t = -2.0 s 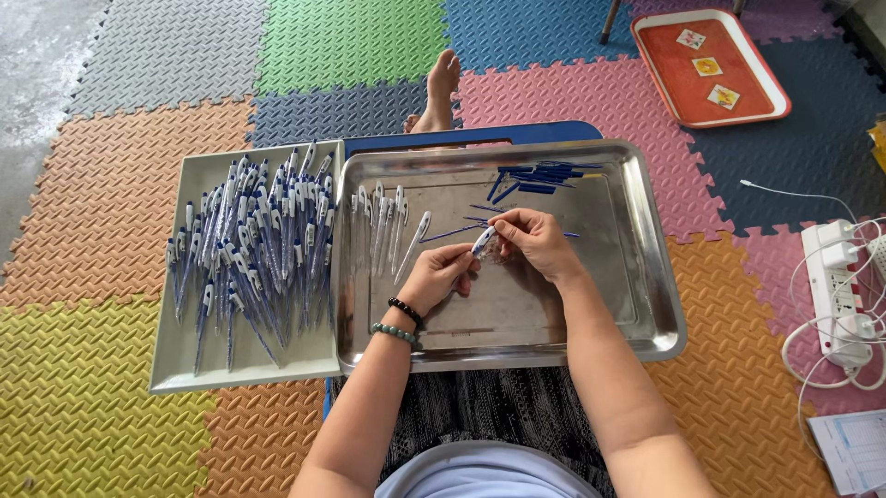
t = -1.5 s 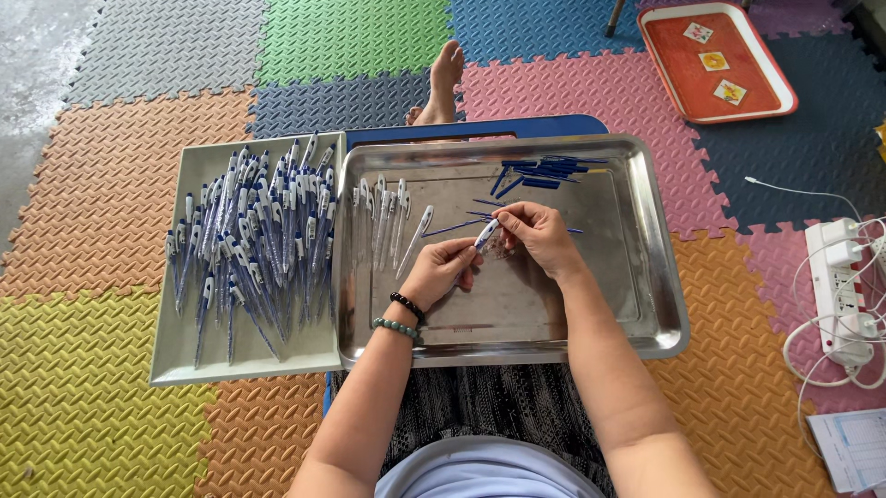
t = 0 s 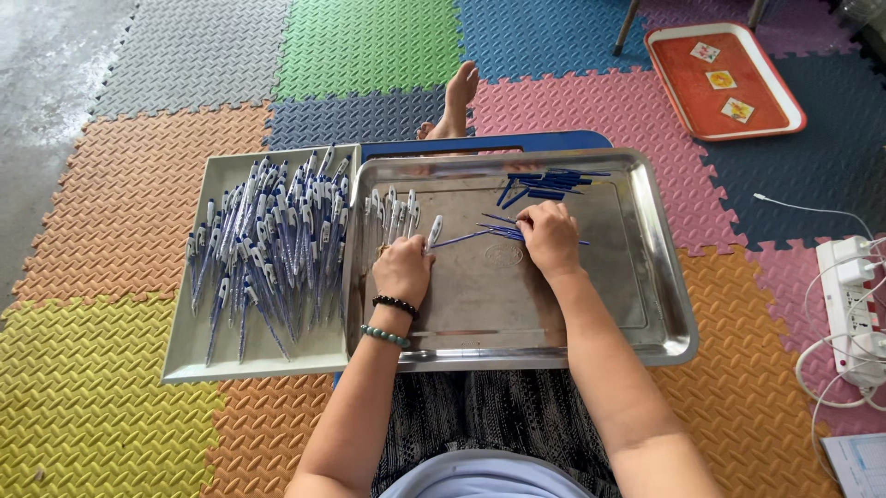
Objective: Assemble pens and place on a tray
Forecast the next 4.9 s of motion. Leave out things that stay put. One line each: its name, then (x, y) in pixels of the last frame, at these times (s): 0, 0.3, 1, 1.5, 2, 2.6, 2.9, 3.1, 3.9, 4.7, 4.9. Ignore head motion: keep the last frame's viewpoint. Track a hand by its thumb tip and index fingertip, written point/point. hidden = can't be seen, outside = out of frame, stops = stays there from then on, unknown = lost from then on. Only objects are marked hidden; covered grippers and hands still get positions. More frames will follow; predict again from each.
clear pen barrel with white clip: (429, 245) (450, 230) (474, 237) (486, 246) (485, 245) (475, 238) (476, 240) (477, 240) (487, 249) stops
thin blue ink refill: hidden hidden hidden hidden hidden (524, 220) (543, 194) (544, 192) (539, 207) (517, 219) hidden
left hand: (432, 258)/(423, 250) (449, 239)/(448, 229) (472, 246)/(478, 237) (481, 255)/(486, 246) (480, 254)/(486, 245) (472, 249)/(479, 239) (473, 251)/(479, 242) (474, 251)/(480, 243) (481, 259)/(486, 249) stops
right hand: (519, 225)/(521, 219) (519, 225)/(518, 215) (511, 223)/(513, 201) (516, 208)/(525, 201) (507, 213)/(507, 211) (530, 219)/(534, 220) (539, 200)/(541, 196) (550, 197)/(554, 190) (556, 192)/(572, 177) (517, 211)/(524, 204) (503, 217)/(500, 213)

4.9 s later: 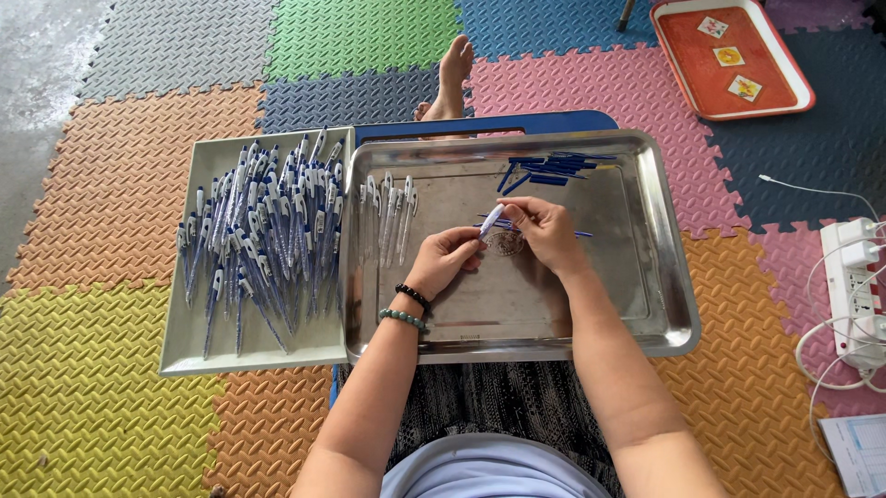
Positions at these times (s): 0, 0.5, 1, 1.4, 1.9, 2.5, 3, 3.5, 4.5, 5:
blue pen plunger: (548, 181) (545, 180) (545, 184) (536, 189) (538, 203) (523, 203) (531, 200) stops
right hand: (502, 202)/(499, 197) (547, 199)/(546, 181) (540, 190)/(543, 188) (534, 184)/(539, 184) (544, 181)/(541, 169) (531, 186)/(535, 179) (541, 182)/(538, 173) (542, 184)/(541, 174) (535, 189)/(540, 171) (534, 188)/(543, 171)

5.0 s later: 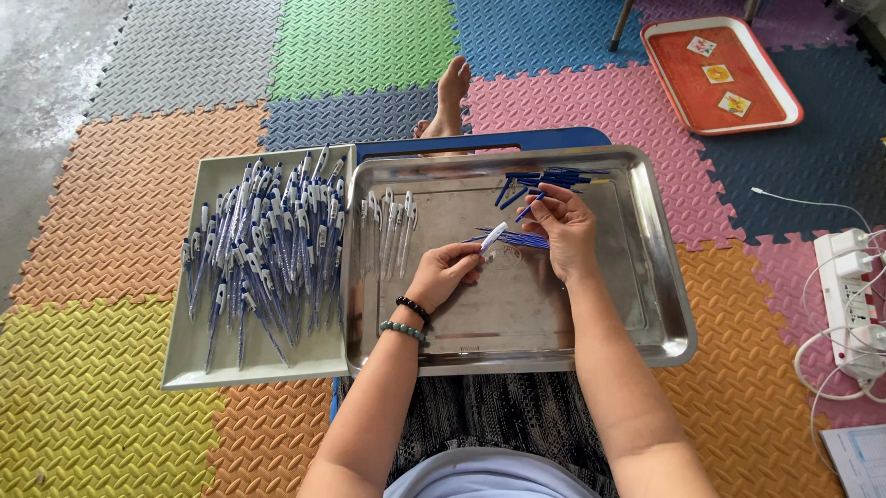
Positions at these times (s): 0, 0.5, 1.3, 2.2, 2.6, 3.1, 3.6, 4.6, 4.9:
clear pen barrel with white clip: (483, 249) (485, 248) (484, 248) (485, 248) (483, 248) (483, 248) (484, 246) (485, 243) (457, 223)
blue pen plunger: (529, 208) (520, 212) (518, 216) (515, 222) (510, 222) (506, 222) (509, 222) (510, 217) (469, 188)
left hand: (477, 257)/(482, 247) (479, 258)/(483, 247) (480, 258)/(484, 247) (479, 258)/(485, 247) (478, 255)/(483, 245) (479, 256)/(483, 244) (480, 256)/(484, 242) (480, 255)/(484, 242) (456, 236)/(456, 219)
right hand: (533, 202)/(541, 185) (520, 208)/(529, 194) (514, 213)/(523, 201) (516, 215)/(514, 210) (508, 217)/(507, 214) (508, 218)/(504, 218) (510, 218)/(509, 222) (511, 211)/(509, 211) (517, 208)/(516, 206)

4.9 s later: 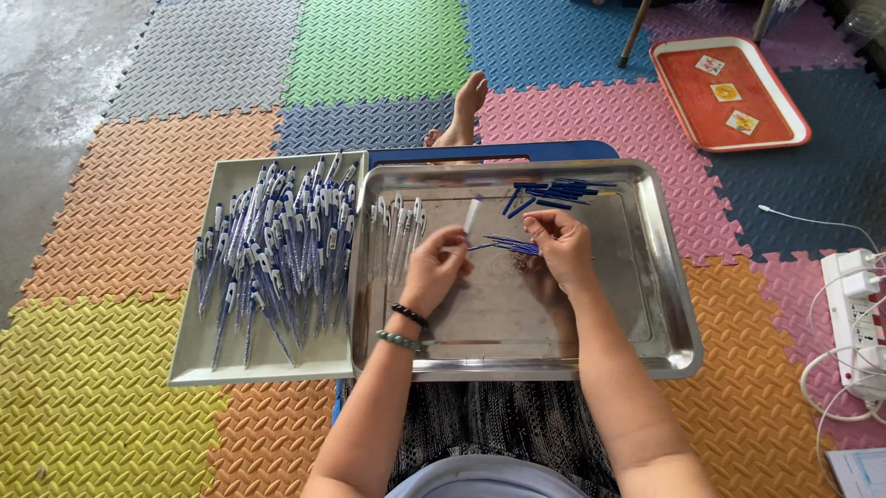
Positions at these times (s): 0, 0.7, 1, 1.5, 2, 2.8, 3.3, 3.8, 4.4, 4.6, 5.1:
clear pen barrel with white clip: (417, 232) (417, 232) (417, 232) (417, 232) (415, 244) (431, 249) (439, 247) (444, 244) (478, 257) stops
left hand: (464, 245)/(464, 229) (293, 256)/(282, 246) (320, 244)/(312, 232) (392, 255)/(392, 249) (411, 259)/(407, 253) (428, 258)/(425, 248) (440, 251)/(435, 229) (444, 249)/(446, 232) (475, 268)/(479, 252) stops
right hand: (525, 219)/(524, 216) (514, 229)/(512, 217) (495, 243)/(492, 225) (513, 230)/(515, 226) (503, 241)/(505, 237) (480, 249)/(481, 244) (496, 236)/(500, 229) (504, 226)/(503, 223) (503, 222)/(512, 217) (505, 222)/(514, 218) (493, 225)/(496, 227)

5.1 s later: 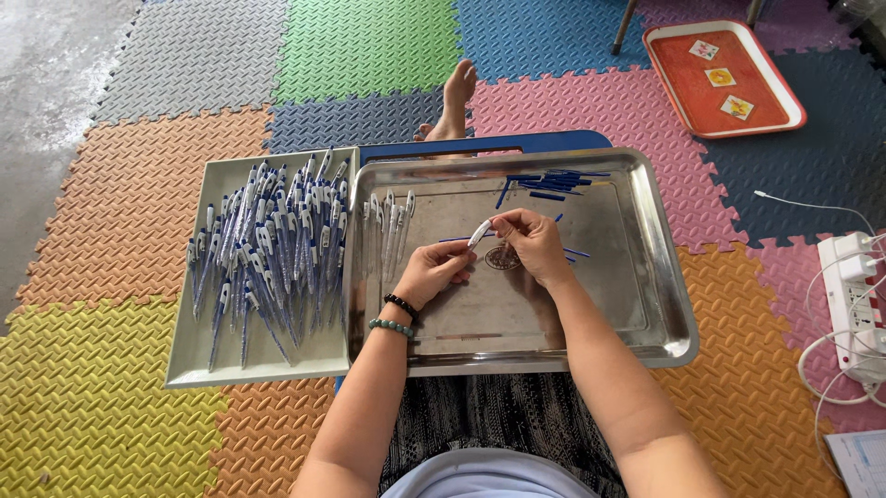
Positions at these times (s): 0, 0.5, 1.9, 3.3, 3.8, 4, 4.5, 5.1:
thin blue ink refill: hidden (551, 197) (520, 204) hidden hidden hidden hidden hidden
right hand: (488, 217)/(490, 220) (558, 204)/(559, 191) (527, 200)/(557, 166) (492, 222)/(485, 217) (498, 217)/(491, 222) (493, 219)/(485, 217) (510, 210)/(504, 201) (500, 317)/(497, 311)

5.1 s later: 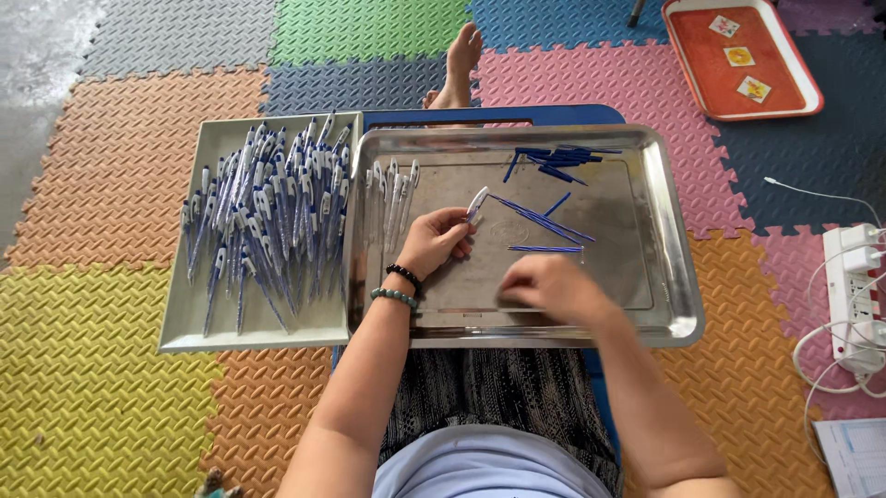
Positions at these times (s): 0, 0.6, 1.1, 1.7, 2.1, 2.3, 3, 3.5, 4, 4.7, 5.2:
clear pen barrel with white clip: (468, 217) (466, 218) (465, 218) (471, 223) (473, 225) (474, 225) (472, 225) (473, 222) (471, 225) (473, 222) (440, 190)
blue pen plunger: (556, 205) (545, 193) (535, 184) (515, 188) (515, 191) (514, 191) (512, 185) (504, 193) (499, 198) (500, 198) (447, 156)
left hand: (465, 227)/(472, 213) (464, 228)/(470, 214) (463, 227)/(469, 214) (468, 234)/(473, 220) (471, 235)/(474, 221) (472, 235)/(476, 221) (470, 235)/(473, 220) (468, 233)/(473, 218) (468, 233)/(473, 220) (467, 233)/(472, 217) (439, 215)/(437, 174)
right hand: (504, 296)/(502, 290) (522, 226)/(525, 220) (535, 193)/(539, 187) (516, 175)/(525, 166) (515, 176)/(526, 169) (508, 180)/(521, 175) (507, 182)/(512, 174) (507, 184)/(502, 184) (500, 192)/(499, 200) (499, 189)/(500, 195) (501, 200)/(502, 198)

